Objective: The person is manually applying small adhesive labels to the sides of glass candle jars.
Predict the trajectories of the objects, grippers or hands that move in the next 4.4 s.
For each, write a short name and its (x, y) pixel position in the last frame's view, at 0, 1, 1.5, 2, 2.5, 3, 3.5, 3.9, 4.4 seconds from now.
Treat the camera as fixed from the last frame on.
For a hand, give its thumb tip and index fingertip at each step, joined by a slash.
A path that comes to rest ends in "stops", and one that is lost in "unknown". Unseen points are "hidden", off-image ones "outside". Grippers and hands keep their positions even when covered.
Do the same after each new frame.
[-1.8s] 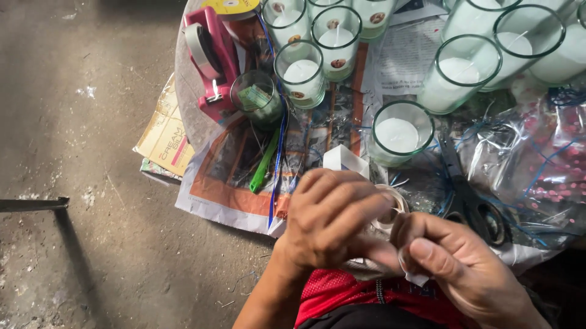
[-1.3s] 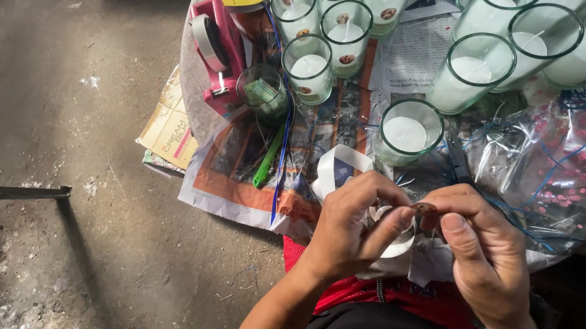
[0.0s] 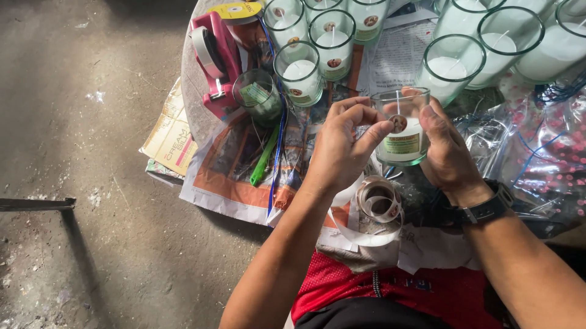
glass candle jar: (401, 128) (402, 130) (404, 130) (393, 75) (379, 34) (374, 45) stops
glass candle jar: (449, 71) (449, 71) (449, 71) (449, 71) (449, 71) (448, 78) (396, 134) (400, 128) (399, 128)
small round portrait sticker: (397, 123) (403, 126) hidden hidden hidden (378, 62) stops
left hand: (388, 125)/(384, 128) (388, 130)/(379, 134) (400, 131)/(372, 84) (423, 100)/(412, 29) (399, 51)/outside (445, 100)/(431, 80) (330, 132)/(327, 121) (234, 104)/(233, 100) (245, 94)/(249, 93)
right hand: (425, 110)/(391, 109) (401, 128)/(402, 95) (396, 141)/(408, 91) (435, 131)/(454, 74) (477, 111)/(494, 74) (526, 104)/(546, 76) (386, 163)/(417, 93) (387, 158)/(419, 92) (387, 157)/(418, 93)

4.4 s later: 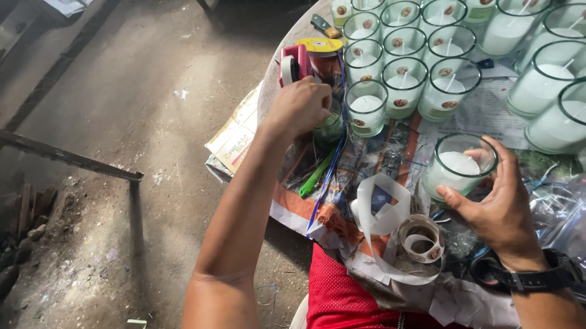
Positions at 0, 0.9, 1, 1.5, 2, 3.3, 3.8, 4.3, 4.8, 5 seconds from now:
glass candle jar: (459, 167) (477, 164) (475, 163) (476, 164) (473, 166) (475, 166) (468, 167) (467, 167) (476, 170) (480, 164)
green rectangular label: hidden (476, 178) (473, 177) (468, 176) (465, 180) (467, 178) (462, 180) (463, 180) (484, 184) (482, 177)
left hand: (320, 112)/(324, 112) (459, 178)/(456, 130) (458, 175)/(451, 127) (464, 174)/(447, 131) (438, 161)/(419, 148) (269, 126)/(272, 130) (438, 186)/(460, 133) (452, 180)/(469, 131) (435, 154)/(427, 120) (470, 205)/(457, 149)
right hand: (442, 191)/(485, 138) (521, 179)/(489, 130) (491, 181)/(490, 129) (480, 182)/(489, 127) (475, 186)/(486, 130) (474, 183)/(486, 138) (474, 186)/(482, 131) (473, 182)/(477, 131) (496, 192)/(474, 135) (495, 185)/(481, 132)

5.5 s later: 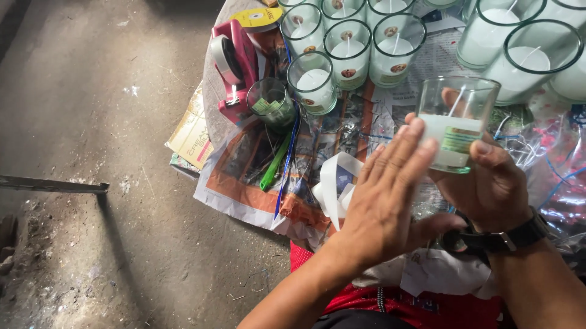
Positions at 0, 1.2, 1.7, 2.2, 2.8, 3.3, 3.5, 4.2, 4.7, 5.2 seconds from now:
glass candle jar: (454, 123) (431, 127) (412, 135) (421, 137) (426, 141) (429, 139) (427, 142) (416, 147) (436, 138) (394, 122)
green rectangular label: (460, 141) (446, 137) (418, 153) (418, 153) (425, 151) (428, 145) (424, 147) (424, 155) (447, 162) hidden
left hand: (461, 222)/(431, 144) (233, 111)/(245, 117) (238, 120)/(243, 123) (426, 130)/(435, 141) (425, 141)/(443, 136) (425, 142)/(439, 126) (424, 143)/(435, 127) (436, 120)/(425, 102) (446, 160)/(428, 91) (395, 157)/(416, 96)
right hand: (474, 151)/(440, 95) (450, 131)/(435, 102) (432, 150)/(412, 111) (436, 135)/(419, 108) (442, 129)/(420, 111) (456, 135)/(419, 117) (427, 143)/(416, 108) (409, 162)/(406, 134) (464, 123)/(434, 112) (472, 126)/(468, 108)

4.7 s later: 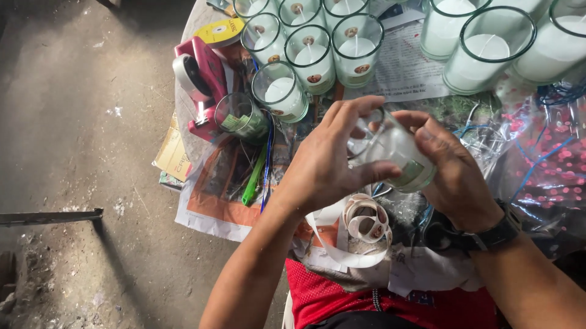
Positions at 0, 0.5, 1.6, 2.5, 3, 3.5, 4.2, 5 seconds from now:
glass candle jar: (392, 151) (353, 134) (335, 141) (335, 141) (335, 141) (335, 141) (335, 141) (359, 129)
sticker roll with white backing strip: (366, 220) (366, 220) (357, 206) (364, 211) (364, 209) (354, 207) (365, 214) (365, 214)
small round portrait sticker: hidden hidden hidden (329, 231) (334, 231) (339, 251) (333, 211) (311, 147)
left hand: (401, 175)/(380, 102) (363, 166)/(371, 107) (331, 251)/(328, 242) (317, 235)/(316, 236) (313, 234)/(316, 234) (310, 263)/(299, 219) (316, 215)/(312, 215) (300, 153)/(301, 150)
right hand: (419, 131)/(392, 120) (428, 133)/(423, 113) (341, 250)/(332, 232) (347, 236)/(339, 236) (348, 237)/(343, 233) (347, 232)/(347, 241) (351, 209)/(343, 207) (355, 152)/(359, 97)

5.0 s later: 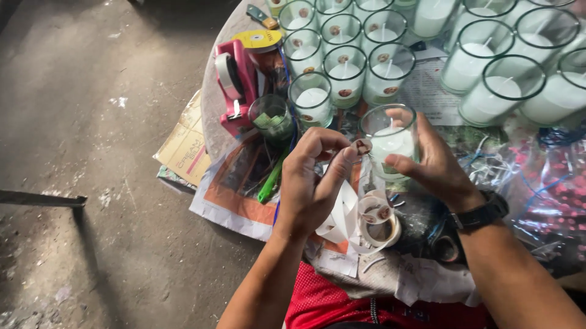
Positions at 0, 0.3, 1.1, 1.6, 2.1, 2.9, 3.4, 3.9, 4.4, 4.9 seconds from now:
glass candle jar: (391, 142) (405, 139) (408, 139) (408, 139) (407, 139) (412, 142) (419, 140) outside (456, 11) (451, 18)
glass candle jar: (434, 14) (434, 14) (434, 14) (434, 14) (434, 14) (434, 14) (434, 14) (434, 14) (434, 14) outside
small round portrait sticker: (363, 146) (392, 135) (404, 135) (404, 136) (407, 135) (403, 150) hidden hidden hidden (436, 29)
green rectangular label: hidden (409, 156) (408, 158) (407, 158) (404, 162) (407, 169) hidden hidden hidden hidden
left hand: (353, 149)/(351, 148) (388, 134)/(384, 137) (399, 133)/(397, 134) (399, 135)/(394, 136) (397, 137)/(393, 139) (396, 140)/(374, 146) (428, 174)/(434, 91) (502, 8)/outside (454, 33)/outside outside
right hand: (385, 162)/(392, 114) (431, 125)/(410, 107) (433, 125)/(410, 104) (431, 127)/(413, 106) (410, 134)/(413, 106) (404, 152)/(419, 105) (392, 175)/(429, 102) (438, 127)/(447, 100) (453, 117)/(447, 100) (436, 125)/(446, 107)

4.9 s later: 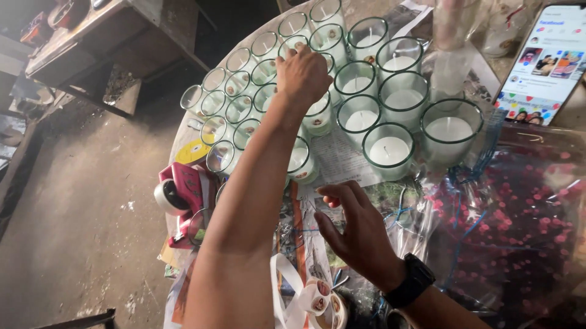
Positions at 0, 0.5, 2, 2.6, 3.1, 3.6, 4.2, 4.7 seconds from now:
glass candle jar: (316, 112) (316, 112) (310, 89) (279, 129) stops
glass candle jar: (320, 69) (297, 43) (319, 204) (321, 207) (312, 222) (314, 220) (331, 200) (325, 201)
green rectangular label: hidden hidden hidden hidden hidden hidden (271, 252) (307, 233)
left hand: (331, 79)/(320, 77) (296, 40)/(283, 43) (302, 73)/(307, 67) (223, 220)/(216, 230) (191, 295)/(194, 297) (187, 237)/(192, 240) (251, 251)/(257, 244) (283, 236)/(289, 234)
right hand: (318, 214)/(320, 195) (328, 204)/(333, 177) (316, 230)/(327, 172) (306, 243)/(318, 178) (298, 261)/(293, 206) (301, 265)/(298, 208) (326, 207)/(315, 189) (316, 230)/(309, 187)

